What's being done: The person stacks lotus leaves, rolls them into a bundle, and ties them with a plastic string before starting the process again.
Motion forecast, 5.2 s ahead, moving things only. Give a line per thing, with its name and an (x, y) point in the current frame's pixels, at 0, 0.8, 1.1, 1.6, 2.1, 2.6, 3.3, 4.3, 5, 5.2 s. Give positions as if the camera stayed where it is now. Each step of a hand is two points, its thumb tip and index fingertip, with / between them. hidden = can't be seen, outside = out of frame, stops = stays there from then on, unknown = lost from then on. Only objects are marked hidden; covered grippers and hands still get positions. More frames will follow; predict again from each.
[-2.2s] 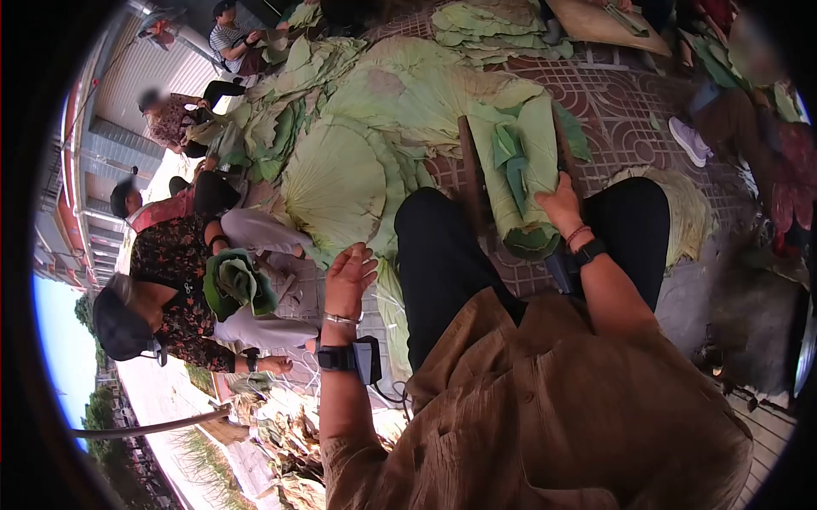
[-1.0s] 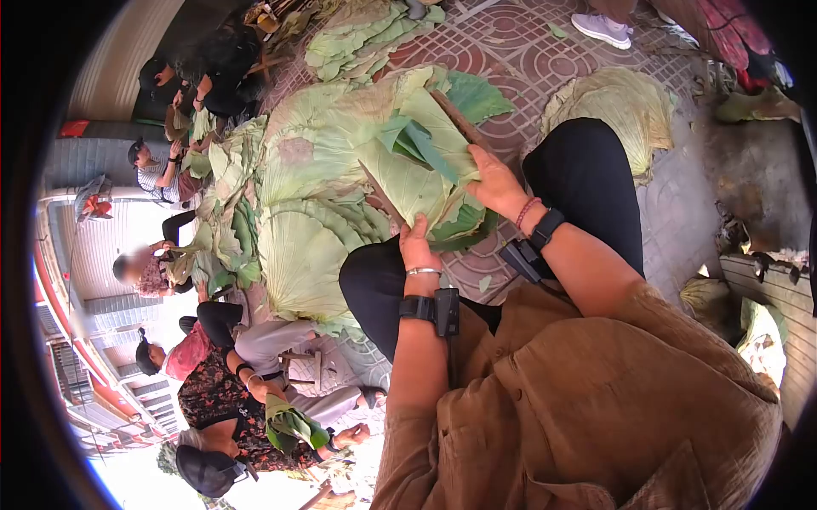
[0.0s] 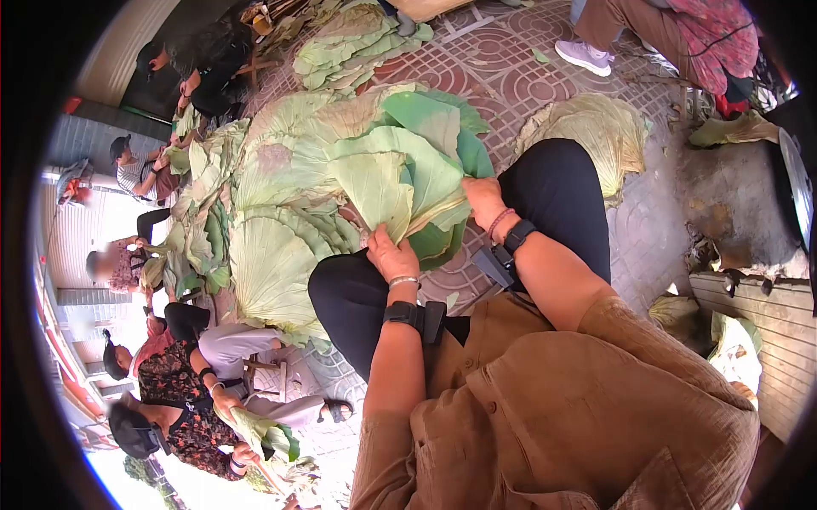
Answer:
rolled lotus leaf bundle: (411, 172) (411, 177) (414, 175) (395, 183) (399, 186) (378, 195) (393, 188) (398, 186) stops
left hand: (404, 242)/(383, 223) (390, 233)/(379, 225) (373, 235)/(373, 231) (368, 247)/(379, 234) (376, 236)/(378, 228) (410, 234)/(372, 236) (370, 242)/(389, 234) (372, 237)/(386, 230) (385, 236)/(383, 234) (400, 239)/(391, 234)
right hand: (458, 185)/(456, 188) (469, 160)/(464, 170) (479, 153)/(486, 159) (458, 187)/(464, 170) (468, 191)/(469, 183) (419, 167)/(421, 163) (449, 188)/(453, 191) (438, 198)/(445, 203) (456, 195)/(473, 189) (491, 170)/(503, 173)

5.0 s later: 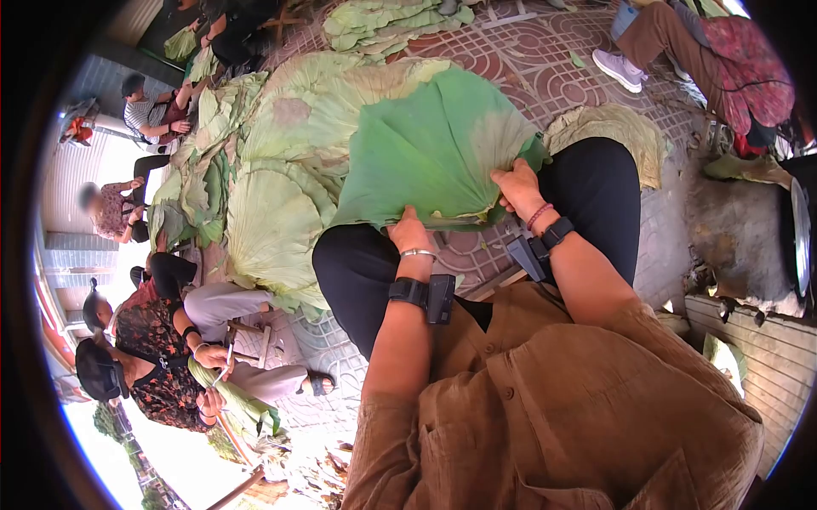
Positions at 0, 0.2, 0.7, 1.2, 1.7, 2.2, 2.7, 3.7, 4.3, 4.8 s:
rolled lotus leaf bundle: (438, 153) (432, 151) (449, 149) (440, 142) (434, 154) (431, 153) (433, 153) (433, 162) (409, 174) (400, 176)
left hand: (407, 205)/(404, 204) (425, 210)/(416, 203) (446, 221)/(430, 185) (462, 220)/(433, 186) (428, 202)/(412, 194) (422, 194)/(411, 180) (436, 195)/(428, 172) (434, 187)/(429, 184) (420, 181)/(432, 173) (413, 179)/(425, 175)
right hand: (493, 174)/(510, 172) (527, 157)/(536, 162) (523, 144)/(523, 144) (495, 163)/(487, 145) (487, 187)/(470, 175) (469, 206)/(450, 198) (465, 218)/(454, 212) (456, 192)/(454, 184) (443, 203)/(443, 178) (446, 206)/(460, 197)

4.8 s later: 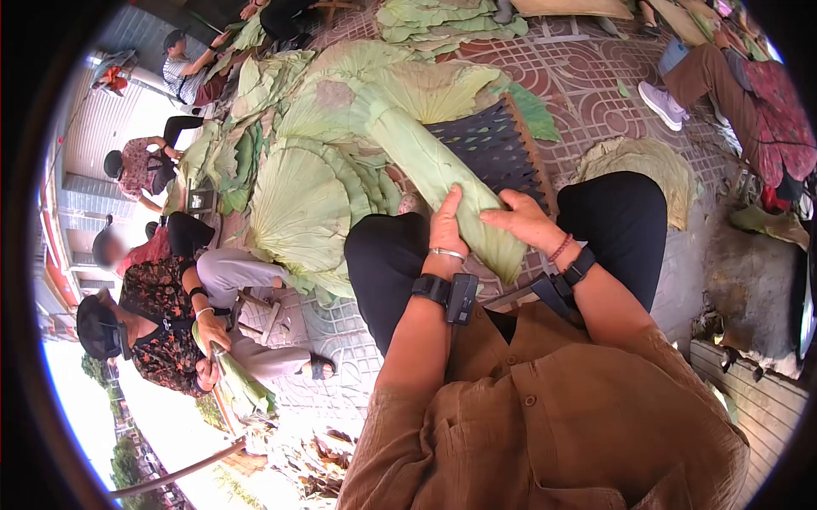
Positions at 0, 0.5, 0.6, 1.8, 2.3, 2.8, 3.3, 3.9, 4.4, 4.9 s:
rolled lotus leaf bundle: (440, 178) (423, 207) (419, 207) (242, 316) (264, 312) (249, 311) (255, 353) stops
rolled lotus leaf bundle: hidden hidden hidden hidden hidden (372, 277) (372, 277) (382, 261) (381, 263) (307, 204)
left hand: (456, 185)/(467, 183) (427, 187)/(422, 182) (426, 187)/(422, 183) (297, 273)/(307, 261) (300, 304)/(308, 293) (284, 309)/(293, 297) (395, 310)/(395, 304) (421, 279)/(407, 284) (408, 284)/(402, 276) (338, 233)/(321, 224)
right hand: (484, 217)/(497, 209) (484, 225)/(485, 220) (485, 229)/(486, 223) (488, 203)/(484, 202) (486, 211)/(487, 206) (492, 211)/(491, 205) (493, 209)/(491, 203) (486, 211)/(486, 205) (484, 211)/(486, 203) (476, 202)/(479, 203)

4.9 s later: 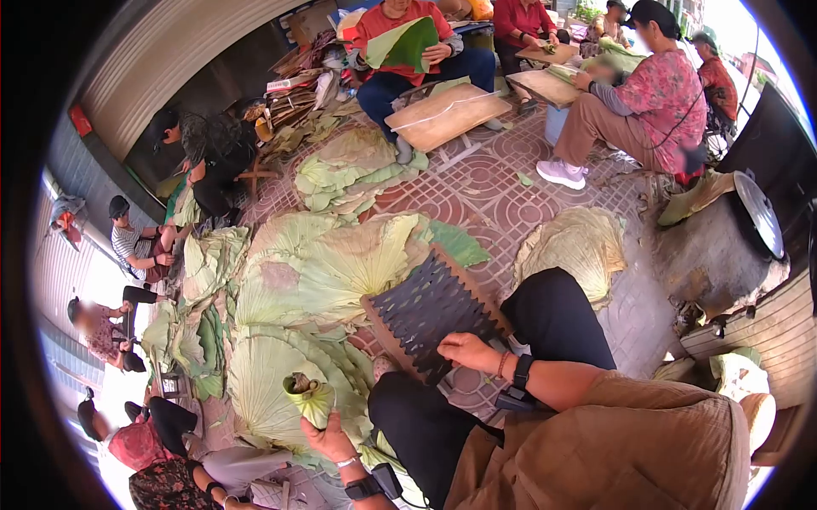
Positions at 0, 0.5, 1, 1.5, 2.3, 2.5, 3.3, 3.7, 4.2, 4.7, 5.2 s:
rolled lotus leaf bundle: (311, 400) (431, 352) (423, 314) (468, 311) (487, 309) (484, 309) (454, 326) (439, 331) (425, 336) (408, 350) (416, 352)
white plastic string: hidden (404, 336) (407, 319) (450, 324) (464, 326) (464, 325) (471, 311) (463, 287) (402, 355) (366, 418) (330, 488)
left hand: (333, 412)/(315, 407) (415, 349)/(415, 327) (429, 328)/(429, 320) (462, 341)/(454, 334) (471, 342)/(466, 335) (469, 342)/(464, 334) (445, 341)/(439, 334) (422, 339)/(425, 328) (435, 338)/(443, 324) (425, 335)/(418, 331) (309, 468)/(312, 467)
right hand: (440, 351)/(442, 349) (464, 332)/(439, 334) (450, 335)/(439, 313) (455, 326)/(456, 318) (471, 322)/(465, 317) (469, 319)/(467, 313) (505, 271)/(509, 268) (499, 283)/(501, 282) (463, 330)/(459, 332) (457, 335)/(445, 324) unknown

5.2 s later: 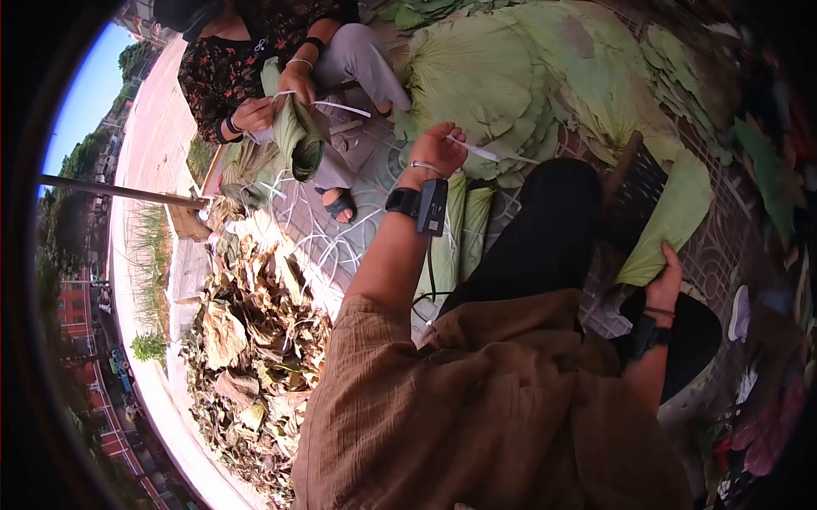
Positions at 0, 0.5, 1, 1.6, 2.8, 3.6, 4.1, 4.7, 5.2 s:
white plastic string: (483, 152) (364, 216) (346, 233) hidden hidden hidden hidden hidden hidden
left hand: (446, 125)/(449, 128) (348, 210)/(348, 211) (573, 134)/(570, 127) (661, 235)/(643, 217) (634, 231)/(632, 214) (631, 205)/(633, 210) (630, 215)/(629, 205) (646, 210)/(644, 209) (642, 235)/(643, 203)

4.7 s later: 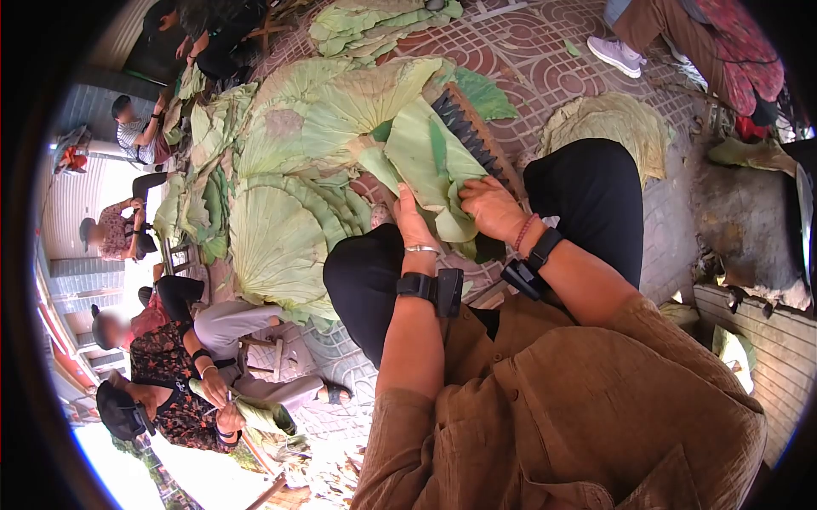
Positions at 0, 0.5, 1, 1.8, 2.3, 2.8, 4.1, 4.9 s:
rolled lotus leaf bundle: (428, 163) (427, 162) (436, 162) (449, 162) (449, 160) (414, 166) (381, 160) (424, 161)
left hand: (413, 185)/(417, 180) (444, 191)/(412, 178) (441, 203)/(418, 174) (462, 201)/(452, 172) (453, 183)/(451, 176) (416, 177)/(418, 169) (416, 183)/(412, 181) (425, 186)/(426, 176)
right hand: (474, 213)/(468, 211) (471, 198)/(459, 192) (462, 214)/(453, 208) (470, 183)/(478, 167) (471, 187)/(478, 176) (451, 198)/(463, 171) (456, 214)/(442, 180) (457, 195)/(466, 161)

